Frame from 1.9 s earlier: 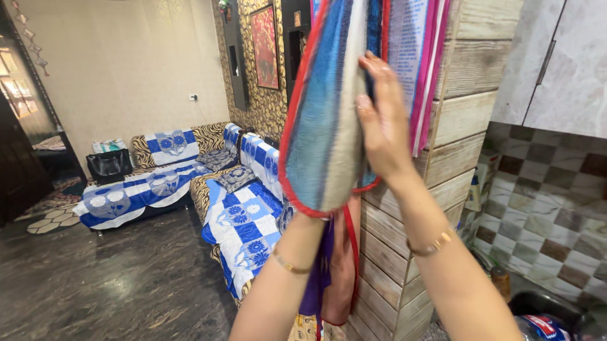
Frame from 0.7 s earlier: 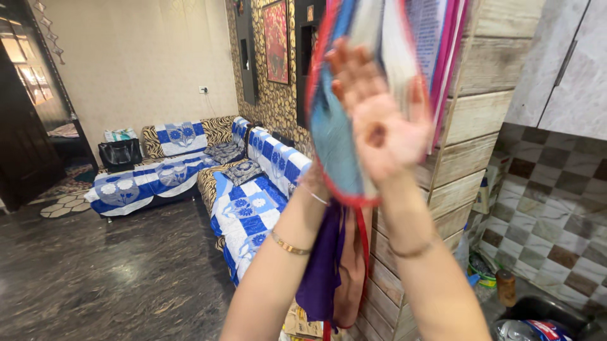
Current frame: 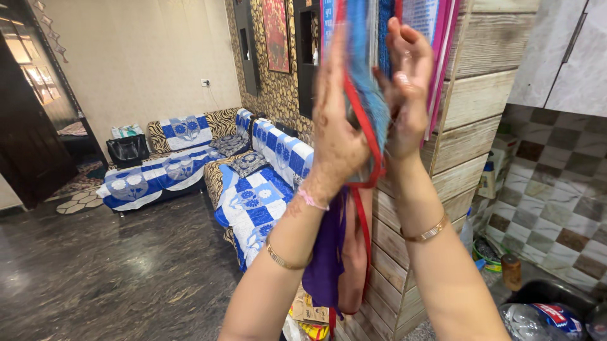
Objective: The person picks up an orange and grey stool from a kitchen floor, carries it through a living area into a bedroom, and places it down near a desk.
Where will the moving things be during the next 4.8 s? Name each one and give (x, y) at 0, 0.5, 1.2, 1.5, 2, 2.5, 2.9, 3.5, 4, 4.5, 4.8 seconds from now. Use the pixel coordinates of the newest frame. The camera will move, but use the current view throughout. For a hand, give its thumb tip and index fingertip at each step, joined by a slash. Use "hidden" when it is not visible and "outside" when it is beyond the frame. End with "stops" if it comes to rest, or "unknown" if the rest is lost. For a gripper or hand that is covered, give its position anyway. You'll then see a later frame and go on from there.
blue striped towel with red trim: (362, 81) (367, 89) (357, 133) (359, 130) hidden hidden hidden hidden hidden hidden hidden
left hand: (388, 101)/(332, 45) (362, 89)/(385, 67) (342, 226)/(354, 194) (393, 324)/(381, 272) outside unknown
right hand: (413, 79)/(407, 38) (382, 109)/(376, 93) (371, 245)/(358, 181) outside/(390, 289) outside unknown

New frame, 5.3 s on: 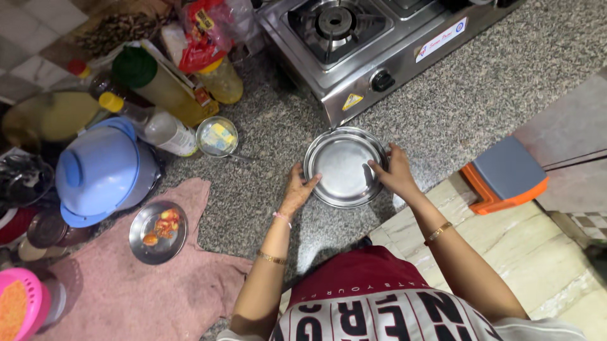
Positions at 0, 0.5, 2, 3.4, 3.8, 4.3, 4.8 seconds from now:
stack of steel plates: (345, 168) (347, 175) outside outside outside outside outside
left hand: (319, 176)/(299, 163) (322, 183)/(303, 168) (573, 120)/(541, 93) outside outside outside outside
right hand: (370, 162)/(391, 142) (372, 168)/(387, 160) outside outside outside outside outside

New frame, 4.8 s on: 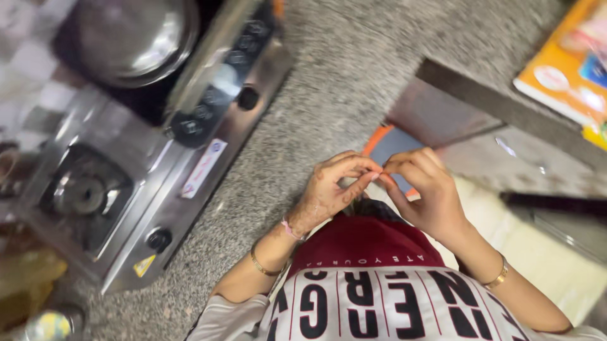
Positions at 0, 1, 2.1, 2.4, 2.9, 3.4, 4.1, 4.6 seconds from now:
orange and grey plastic stool: (391, 156) (391, 156) (396, 183) (412, 198) (457, 240) (520, 297) outside outside
left hand: (374, 177)/(378, 168) (392, 172)/(392, 158) (369, 172)/(356, 168) (379, 185)/(364, 179) (423, 199)/(394, 181) (495, 225)/(464, 196) outside outside
right hand: (380, 182)/(386, 173) (428, 180)/(431, 176) (422, 194)/(423, 192) (443, 217)/(445, 213) (499, 278)/(486, 269) outside outside outside

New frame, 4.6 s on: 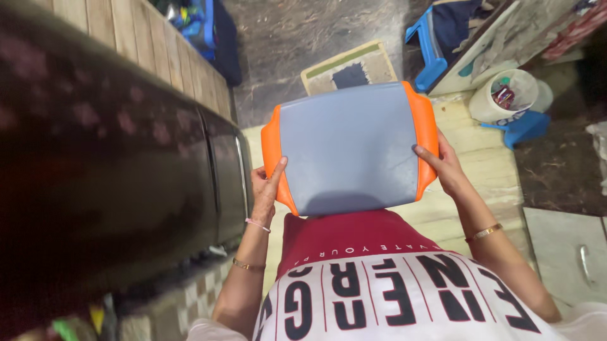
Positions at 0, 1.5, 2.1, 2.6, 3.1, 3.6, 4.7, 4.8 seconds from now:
orange and grey plastic stool: (349, 148) outside outside outside outside stops
navy bag with beige handles: (460, 27) (460, 27) (460, 27) (460, 27) (460, 27) (456, 29) outside outside
left hand: (285, 162)/(275, 167) outside outside outside outside (444, 5)/outside outside outside
right hand: (415, 150)/(423, 123) outside outside outside outside (449, 55)/(450, 64) (453, 11)/(462, 17) outside

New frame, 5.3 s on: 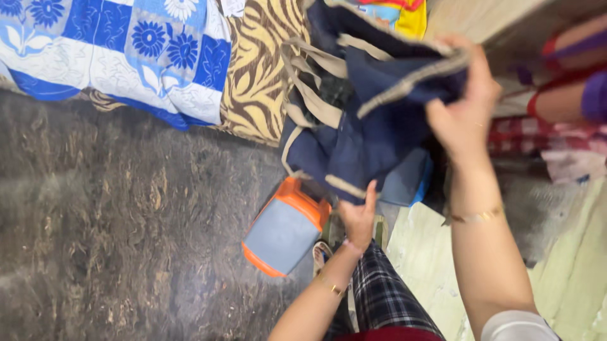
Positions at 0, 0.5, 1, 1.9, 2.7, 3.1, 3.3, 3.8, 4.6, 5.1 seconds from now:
orange and grey plastic stool: (284, 230) (284, 230) (284, 230) (287, 230) (287, 234) (314, 228) (347, 212) (411, 196) (417, 188) (410, 188)
navy bag with beige handles: (370, 109) (359, 74) (355, 126) stops
left hand: (375, 184)/(361, 181) (358, 144)/(351, 145) (332, 171)/(319, 160) (269, 258)/(247, 271) (261, 263)/(247, 267) (274, 252)/(257, 251) (300, 230)/(276, 224) (372, 186)/(343, 175) (393, 189)/(360, 174) (385, 191)/(355, 174)
right hand: (434, 93)/(447, 49) (341, 100)/(352, 74) (329, 137)/(328, 114) (311, 215)/(312, 189) (317, 223)/(318, 207) (353, 224)/(357, 204) (390, 220)/(393, 202) (450, 220)/(455, 212) (414, 206)/(426, 199) (444, 212)/(446, 218)

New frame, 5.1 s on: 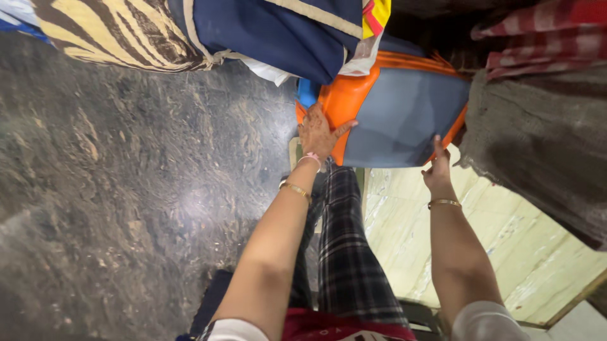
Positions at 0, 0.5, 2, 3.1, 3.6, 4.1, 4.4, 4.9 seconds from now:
orange and grey plastic stool: (394, 112) (383, 132) (334, 168) hidden hidden hidden hidden hidden
left hand: (356, 125)/(315, 102) (331, 132)/(300, 104) (305, 234)/(299, 207) outside outside outside outside outside
right hand: (437, 137)/(439, 140) (421, 154)/(436, 161) (316, 249)/(301, 232) unknown

